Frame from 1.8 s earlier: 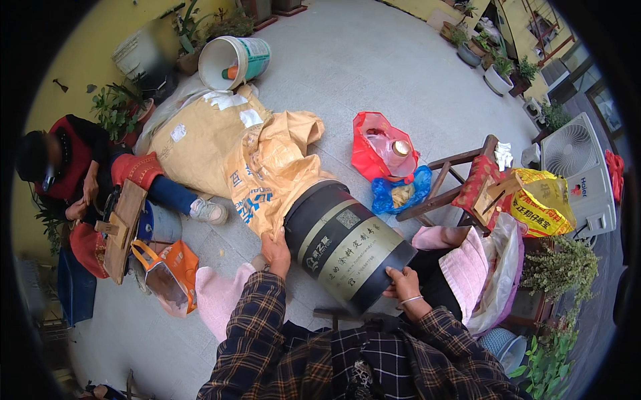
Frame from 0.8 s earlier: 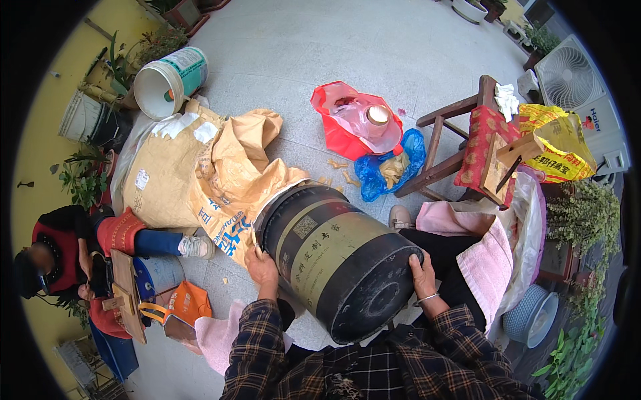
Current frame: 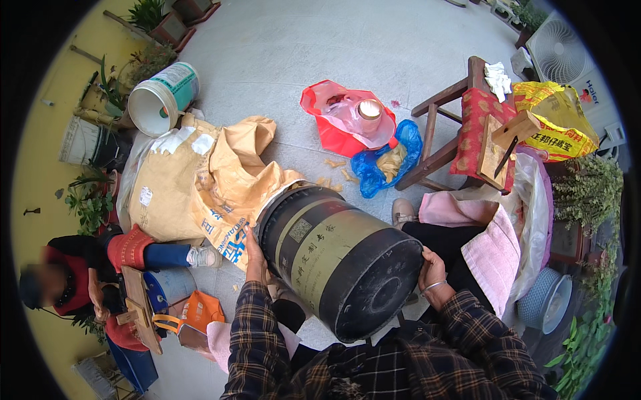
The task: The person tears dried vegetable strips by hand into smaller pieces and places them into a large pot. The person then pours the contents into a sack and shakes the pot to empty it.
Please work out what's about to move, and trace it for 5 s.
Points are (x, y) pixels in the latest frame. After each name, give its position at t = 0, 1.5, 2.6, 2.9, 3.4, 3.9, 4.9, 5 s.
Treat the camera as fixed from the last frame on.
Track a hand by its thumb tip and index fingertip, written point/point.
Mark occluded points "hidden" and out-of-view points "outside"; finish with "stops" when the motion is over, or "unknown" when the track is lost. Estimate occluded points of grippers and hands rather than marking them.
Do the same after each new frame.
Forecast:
black bucket with olive label: (337, 261) (276, 308) (287, 295) (297, 279) (300, 253) (304, 256) (305, 231) (314, 235)
tan sack with blue print: (236, 185) (200, 190) (225, 194) (249, 180) (256, 161) (259, 151) (165, 151) (175, 138)
left hand: (252, 224)/(262, 222) (210, 289)/(197, 283) (213, 277)/(217, 273) (221, 250)/(229, 245) (244, 227)/(240, 225) (242, 224)/(241, 231) (250, 271)/(242, 277) (256, 272)/(250, 280)
right hand: (423, 253)/(413, 247) (263, 196)/(256, 191) (285, 216)/(286, 214) (303, 196)/(300, 193) (315, 164)/(308, 162) (329, 189)/(322, 194) (304, 149)/(287, 154) (304, 158)/(290, 162)

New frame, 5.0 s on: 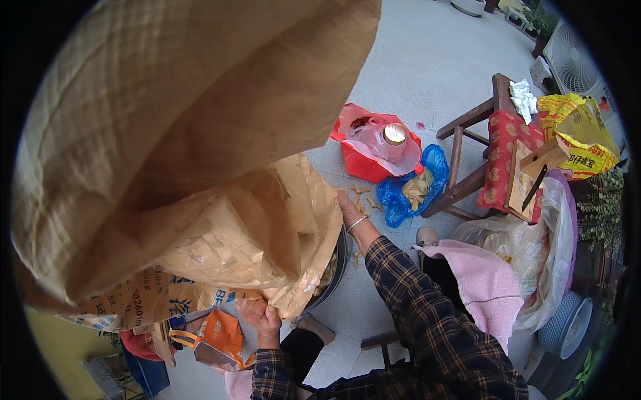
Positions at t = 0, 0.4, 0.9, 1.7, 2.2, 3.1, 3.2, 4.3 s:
black bucket with olive label: (332, 270) (334, 282) (287, 321) stops
tan sack with blue print: (190, 170) (191, 153) (210, 175) (322, 178) (294, 158) (282, 194) (284, 196) (256, 200)
left hand: (272, 306)/(266, 311) (273, 309)/(266, 318) (188, 274)/(197, 272) (214, 213)/(222, 207) (233, 192)/(239, 182) (241, 230)/(251, 221) (242, 233)/(252, 225) (230, 276)/(233, 273)
right hand: (322, 192)/(308, 195) (298, 179)/(294, 181) (300, 178)/(300, 177) (351, 199)/(350, 204) (359, 190)/(358, 196) (301, 191)/(300, 200) (306, 191)/(305, 200) (346, 228)/(348, 223)

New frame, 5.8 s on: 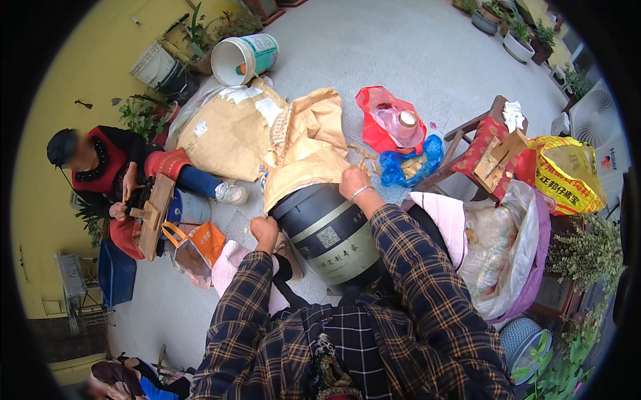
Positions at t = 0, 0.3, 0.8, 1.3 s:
black bucket with olive label: (329, 236) (335, 233) (334, 233) (326, 207)
tan sack with blue print: (306, 148) (309, 153) (306, 143) (273, 141)
left hand: (272, 216)/(270, 221) (282, 226)/(280, 221) (292, 197)/(288, 195) (272, 187)/(272, 192)
right hand: (348, 179)/(351, 177) (367, 197)/(383, 193) (387, 250)/(381, 261) (358, 202)/(363, 211)

